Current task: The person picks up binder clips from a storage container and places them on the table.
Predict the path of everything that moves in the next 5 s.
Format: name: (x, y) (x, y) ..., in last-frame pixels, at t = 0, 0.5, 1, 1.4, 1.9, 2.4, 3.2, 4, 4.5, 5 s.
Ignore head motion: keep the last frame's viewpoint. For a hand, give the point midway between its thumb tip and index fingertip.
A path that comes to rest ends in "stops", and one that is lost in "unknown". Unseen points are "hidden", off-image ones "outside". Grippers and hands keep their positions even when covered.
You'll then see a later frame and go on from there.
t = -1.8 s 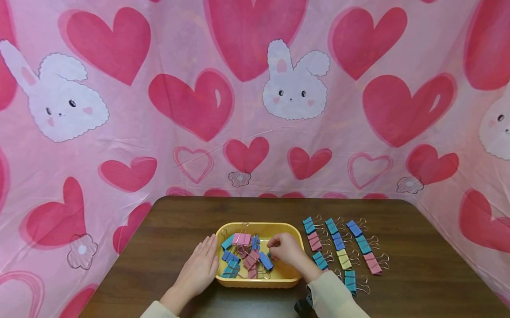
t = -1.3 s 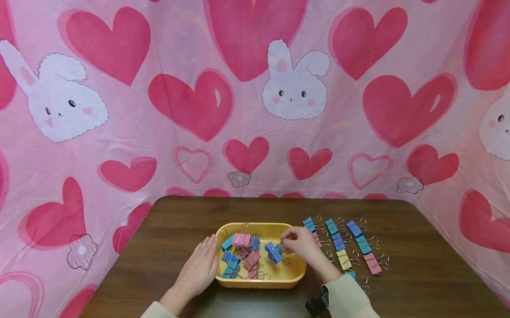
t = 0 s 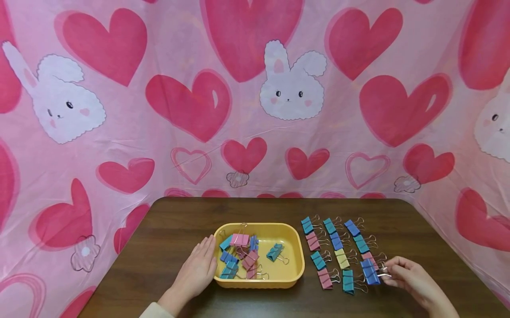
blue binder clip: (370, 272) (378, 284) stops
pink binder clip: (251, 273) (251, 273) (251, 273) (251, 273) (251, 273) (251, 273) (251, 273) (254, 271) (267, 264) (293, 233)
pink binder clip: (249, 260) (249, 260) (249, 260) (249, 260) (249, 260) (249, 260) (249, 260) (249, 260) (257, 257) (263, 266)
right hand: (391, 270) (396, 283) unknown

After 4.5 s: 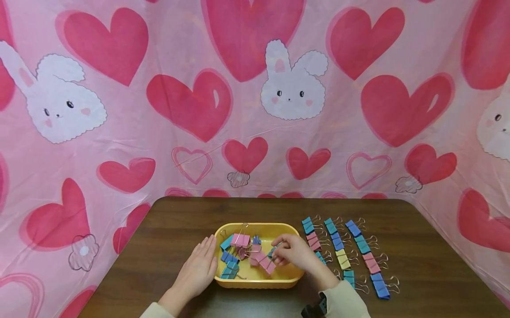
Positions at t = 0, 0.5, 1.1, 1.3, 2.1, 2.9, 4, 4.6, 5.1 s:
pink binder clip: (268, 264) (293, 234) (355, 204) (369, 208) (376, 229) stops
pink binder clip: (257, 257) (263, 267) stops
right hand: (273, 252) (303, 222) (370, 198) (382, 203) (392, 227) (395, 211) (301, 196) (262, 237) (255, 258)

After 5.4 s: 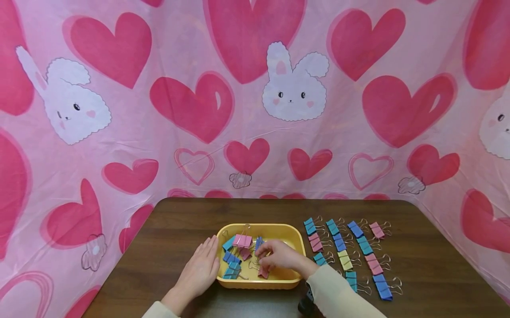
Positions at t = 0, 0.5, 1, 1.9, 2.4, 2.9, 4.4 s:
pink binder clip: (265, 269) (265, 266) (280, 239) (341, 206) (369, 216) (386, 240) (388, 246)
right hand: (257, 264) (263, 258) (281, 231) (352, 198) (385, 210) (399, 233) (360, 199)

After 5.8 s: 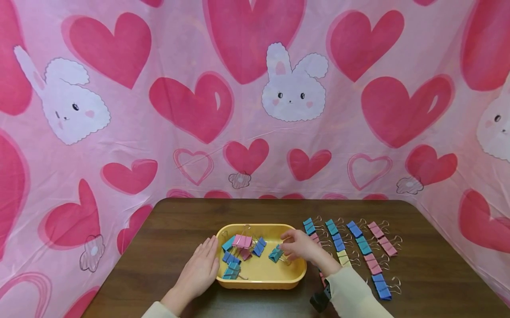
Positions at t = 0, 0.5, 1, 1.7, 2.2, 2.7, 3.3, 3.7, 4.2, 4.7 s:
teal binder clip: (276, 254) (273, 253) (271, 251) (272, 247) (292, 233) (338, 223) (388, 239) (395, 262) stops
right hand: (281, 247) (275, 250) (273, 246) (280, 239) (303, 221) (353, 211) (403, 227) (406, 247) (411, 252) (411, 232)

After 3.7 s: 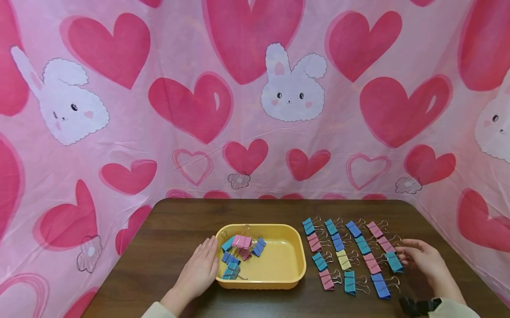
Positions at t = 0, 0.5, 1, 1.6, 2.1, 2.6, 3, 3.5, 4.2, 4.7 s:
large teal binder clip: (230, 273) (230, 273) (230, 273) (230, 273) (230, 273) (230, 273) (230, 273) (229, 273) (235, 270) (254, 250)
right hand: (405, 247) (410, 252) (409, 232) (351, 199) (291, 200) (250, 239) (239, 263) (234, 275) (247, 269) (266, 244)

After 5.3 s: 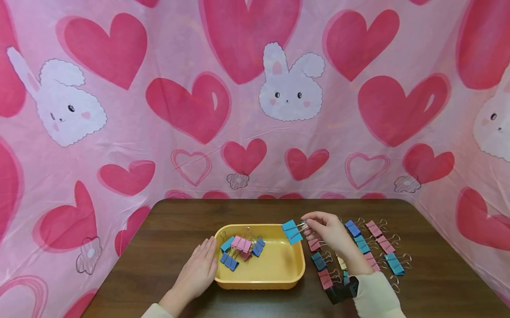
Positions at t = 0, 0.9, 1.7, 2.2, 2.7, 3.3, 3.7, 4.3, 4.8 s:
large teal binder clip: (292, 232) (367, 232) (407, 274) hidden hidden (409, 286) stops
right hand: (305, 223) (388, 226) (424, 264) unknown

